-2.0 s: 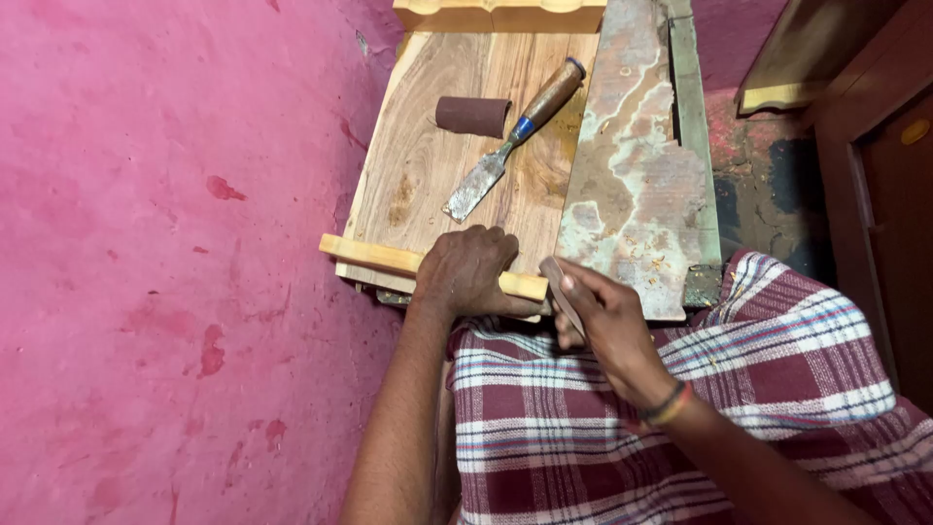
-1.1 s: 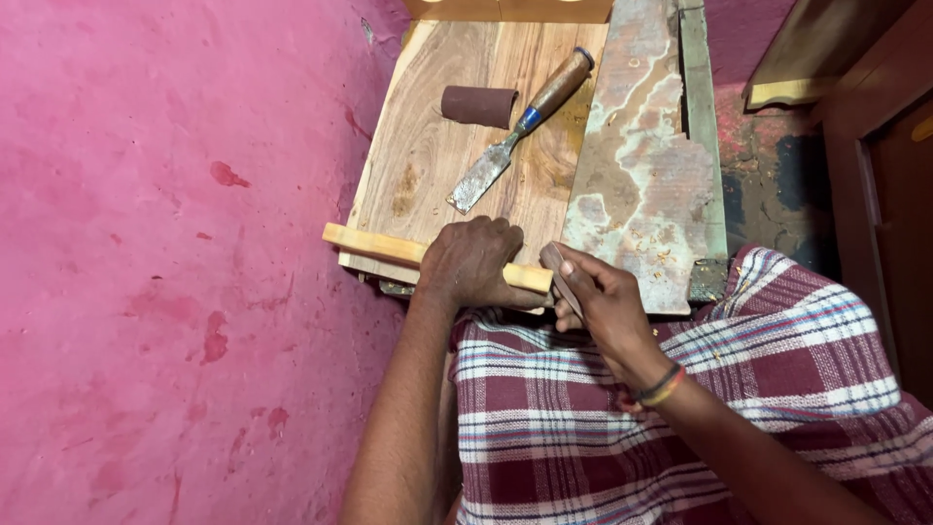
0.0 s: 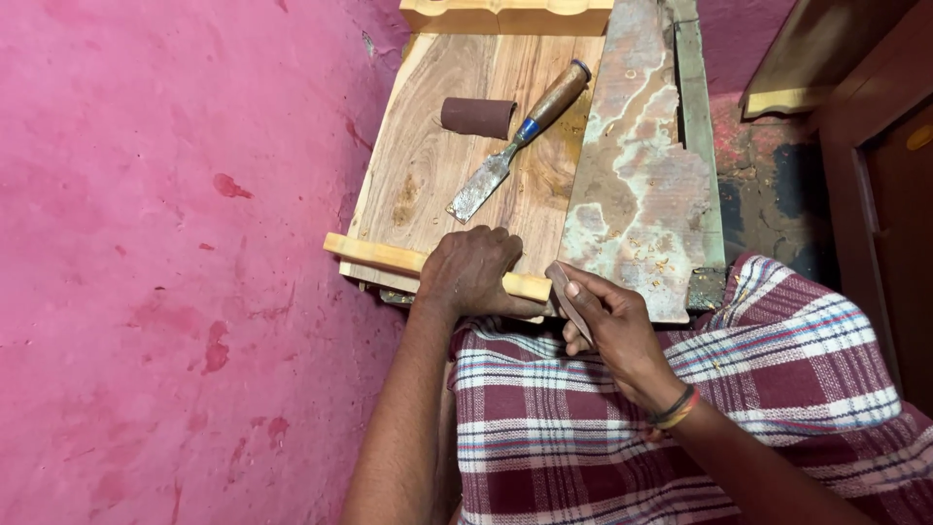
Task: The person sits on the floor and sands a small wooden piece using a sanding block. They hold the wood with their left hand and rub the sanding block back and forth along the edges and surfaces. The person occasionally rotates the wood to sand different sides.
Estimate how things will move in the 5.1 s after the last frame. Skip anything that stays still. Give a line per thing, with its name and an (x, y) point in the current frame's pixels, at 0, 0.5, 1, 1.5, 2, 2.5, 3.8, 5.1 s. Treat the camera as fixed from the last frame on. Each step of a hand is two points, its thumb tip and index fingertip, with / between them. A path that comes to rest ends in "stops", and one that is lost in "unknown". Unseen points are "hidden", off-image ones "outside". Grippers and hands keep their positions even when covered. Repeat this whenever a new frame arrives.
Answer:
brown sanding block: (569, 300) (559, 287) (569, 305) (561, 290) (564, 301) (564, 291) (564, 289) (559, 284)

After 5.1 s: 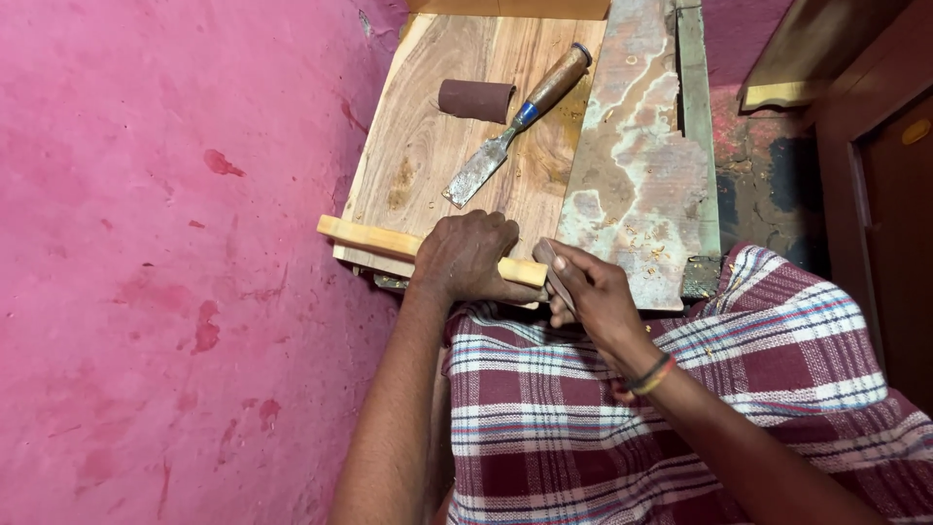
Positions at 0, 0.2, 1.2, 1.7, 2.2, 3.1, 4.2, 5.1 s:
brown sanding block: (555, 274) (557, 282) (555, 278) (564, 294) (557, 273) stops

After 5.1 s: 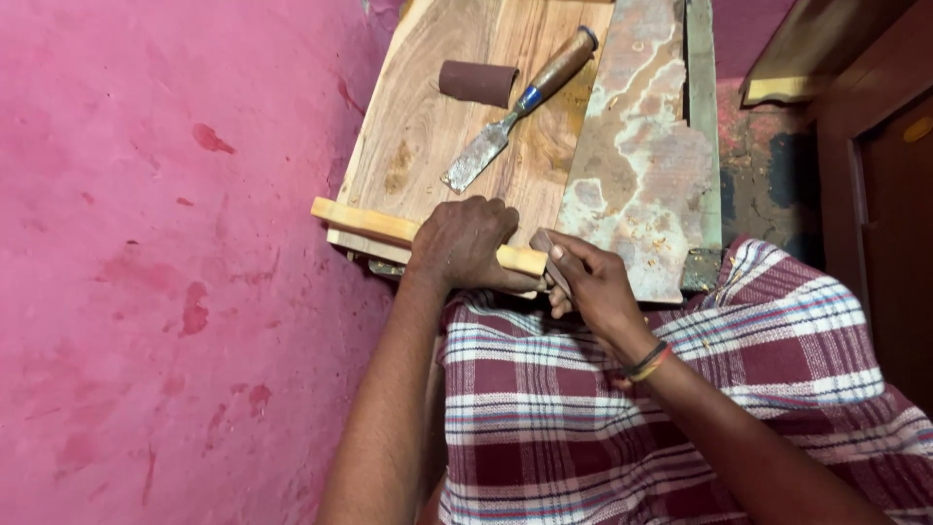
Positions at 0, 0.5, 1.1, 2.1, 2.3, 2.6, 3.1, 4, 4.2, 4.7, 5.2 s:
brown sanding block: (553, 264) (559, 277) (552, 260) (599, 227) (588, 239) (566, 253) (567, 266) (566, 266) (551, 251) (569, 267) (551, 249)
wooden board with scalloped rails: (468, 122) (467, 124) (471, 120) (483, 104) (482, 105) (479, 107) (471, 119) (470, 119) (470, 118) (475, 123) (475, 114)
right hand: (552, 254)/(542, 235) (560, 265)/(550, 246) (554, 251)/(542, 230) (603, 232)/(582, 220) (590, 246)/(570, 234) (571, 255)/(549, 246) (571, 265)/(553, 246) (569, 268)/(551, 249) (556, 257)/(539, 238) (571, 268)/(553, 248) (561, 256)/(543, 237)

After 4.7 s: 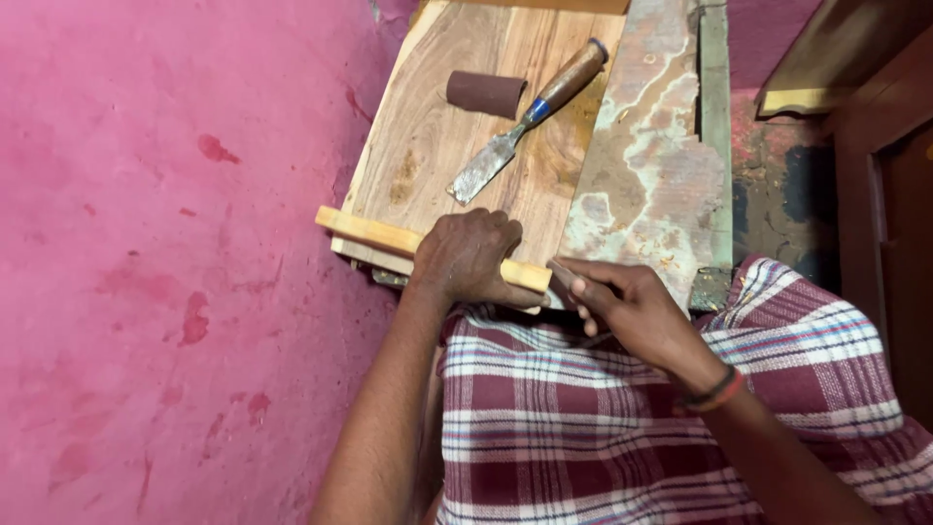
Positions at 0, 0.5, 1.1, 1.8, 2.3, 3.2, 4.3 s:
brown sanding block: (569, 281) (550, 262) (552, 269) (548, 261) (566, 277) (568, 294) (599, 278)
wooden board with scalloped rails: (477, 133) (476, 124) (474, 128) (472, 128) (471, 134) (439, 172) (464, 148)
left hand: (537, 305)/(500, 251) (537, 297)/(498, 248) (537, 296)/(501, 247) (537, 298)/(497, 247) (538, 302)/(501, 248) (543, 303)/(522, 266) (579, 282)/(557, 250)
right hand: (570, 283)/(553, 262) (560, 269)/(543, 249) (561, 270)/(547, 254) (553, 264)/(539, 243) (568, 278)/(553, 253) (572, 299)/(568, 275) (594, 278)/(591, 261)

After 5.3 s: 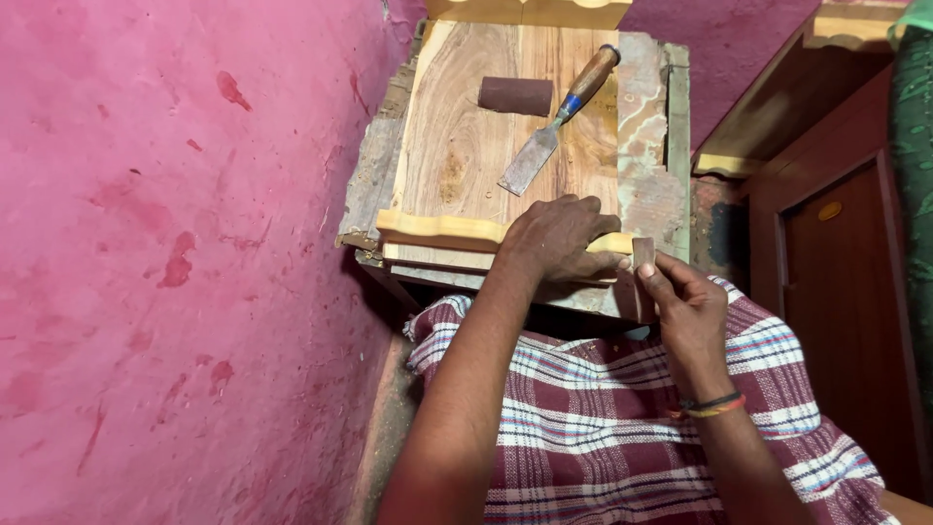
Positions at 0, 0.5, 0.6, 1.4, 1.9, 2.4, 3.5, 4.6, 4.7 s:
brown sanding block: (644, 268) (642, 250) (640, 265) (641, 256) (642, 250) (642, 257) (641, 239) (637, 238) (655, 234)
right hand: (644, 269)/(642, 252) (645, 252)/(647, 235) (640, 266)/(646, 248) (642, 254)/(649, 239) (644, 251)/(647, 237) (643, 257)/(650, 246) (645, 242)/(643, 224) (651, 243)/(637, 225) (663, 242)/(654, 222)

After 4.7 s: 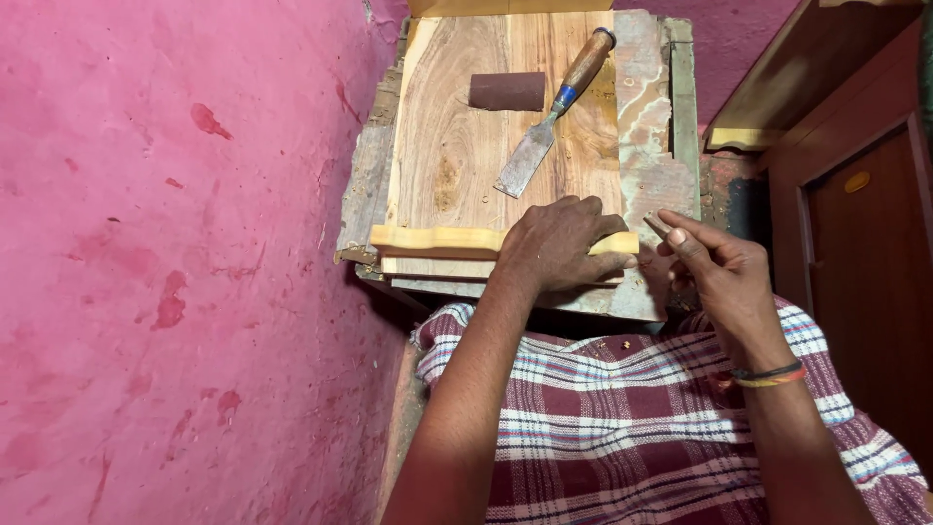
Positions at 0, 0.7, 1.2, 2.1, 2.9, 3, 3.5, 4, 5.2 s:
brown sanding block: (662, 232) (639, 232) (647, 241) (648, 240) (639, 233) (643, 240) (639, 230) (644, 231) (640, 246)
right hand: (671, 241)/(661, 219) (649, 234)/(647, 219) (654, 244)/(654, 225) (656, 239)/(649, 222) (655, 235)/(641, 231) (655, 240)/(643, 232) (656, 236)/(647, 226) (655, 235)/(652, 215) (642, 247)/(652, 233)

